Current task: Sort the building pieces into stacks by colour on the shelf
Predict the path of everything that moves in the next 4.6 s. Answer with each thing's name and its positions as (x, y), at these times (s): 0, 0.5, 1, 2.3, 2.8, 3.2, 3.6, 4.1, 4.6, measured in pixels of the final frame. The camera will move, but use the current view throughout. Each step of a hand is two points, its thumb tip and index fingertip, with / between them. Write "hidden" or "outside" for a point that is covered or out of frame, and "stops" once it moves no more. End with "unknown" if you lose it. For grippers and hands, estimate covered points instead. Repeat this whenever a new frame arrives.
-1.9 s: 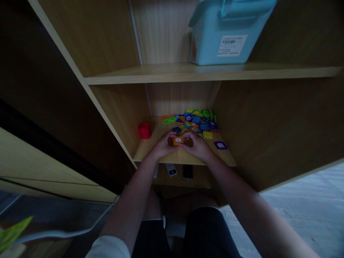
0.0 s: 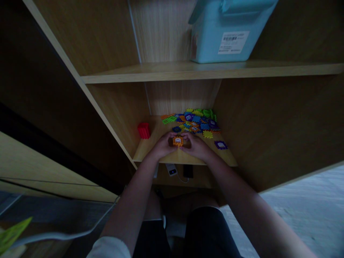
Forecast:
right hand: (181, 147)/(180, 136) (181, 148)/(180, 137) (181, 147)/(180, 137) (190, 135)/(193, 132) (190, 136)/(192, 131) (193, 134)/(195, 131) (194, 134)/(195, 134) (191, 136)/(192, 135) (197, 130)/(196, 130)

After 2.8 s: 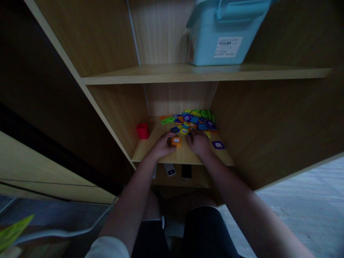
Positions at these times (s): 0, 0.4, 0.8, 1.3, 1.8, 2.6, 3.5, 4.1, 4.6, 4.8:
orange tile with white window: hidden hidden hidden hidden (192, 130) (189, 135) (184, 135) (178, 138) stops
left hand: (175, 147)/(176, 136) (175, 147)/(177, 136) (175, 147)/(177, 136) (175, 147)/(177, 136) (175, 147)/(177, 136) (176, 147)/(177, 137) (176, 139)/(176, 134) (176, 139)/(174, 142) (179, 146)/(174, 131) (177, 148)/(174, 132)
right hand: (188, 136)/(190, 131) (191, 134)/(193, 132) (192, 135)/(193, 134) (189, 137)/(190, 135) (195, 131)/(194, 131) (189, 137)/(190, 135) (183, 140)/(184, 138) (180, 144)/(181, 141) (180, 143)/(182, 137) (180, 143)/(182, 138)

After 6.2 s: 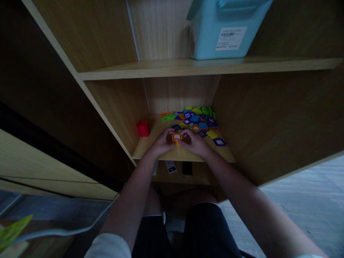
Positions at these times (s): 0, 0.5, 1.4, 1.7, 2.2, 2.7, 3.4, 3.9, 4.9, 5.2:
orange tile with white window: (196, 128) (196, 128) (196, 128) (196, 128) (196, 128) (196, 128) (192, 128) (190, 128) (178, 134) (178, 135)
left hand: (177, 144)/(175, 131) (178, 143)/(175, 131) (177, 146)/(176, 131) (178, 146)/(176, 131) (177, 146)/(176, 132) (177, 145)/(177, 132) (176, 145)/(176, 132) (177, 144)/(176, 132) (173, 133)/(173, 133) (173, 140)/(174, 130)
right hand: (180, 142)/(181, 136) (179, 143)/(180, 135) (180, 144)/(180, 134) (179, 145)/(179, 133) (179, 145)/(179, 134) (180, 144)/(179, 133) (193, 132)/(194, 131) (189, 132)/(191, 129) (180, 140)/(183, 133) (180, 140)/(182, 133)

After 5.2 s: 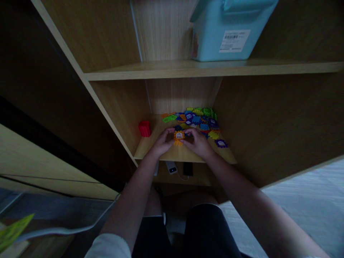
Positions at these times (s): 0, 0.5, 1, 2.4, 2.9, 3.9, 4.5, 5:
left hand: (175, 140)/(175, 131) (177, 143)/(177, 131) (176, 142)/(176, 132) (169, 137)/(172, 140) (169, 137)/(171, 139) (175, 145)/(176, 134) (177, 145)/(177, 135) (176, 146)/(175, 132)
right hand: (181, 140)/(184, 134) (181, 141)/(183, 135) (182, 141)/(183, 134) (187, 137)/(185, 143) (187, 137)/(186, 142) (181, 145)/(182, 133) stops

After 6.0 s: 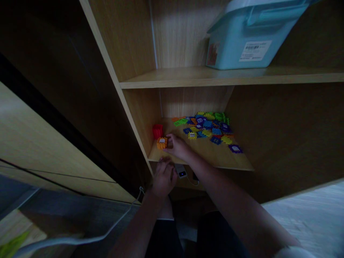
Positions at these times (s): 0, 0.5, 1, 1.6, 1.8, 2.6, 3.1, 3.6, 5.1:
stack of orange building tiles: (162, 143) (157, 142) (174, 144) (192, 145) stops
orange tile with white window: (162, 140) (157, 140) (174, 141) (192, 142) stops
left hand: (173, 171)/(176, 168) (173, 171)/(177, 168) (173, 170)/(176, 168) (179, 153)/(179, 152) (188, 153)/(186, 145) (188, 150)/(187, 143) (189, 150)/(188, 142) (189, 149)/(188, 142) (188, 147)/(185, 146)
right hand: (164, 150)/(165, 137) (160, 149)/(161, 136) (176, 151)/(177, 138) (194, 152)/(196, 139) (199, 148)/(200, 139) stops

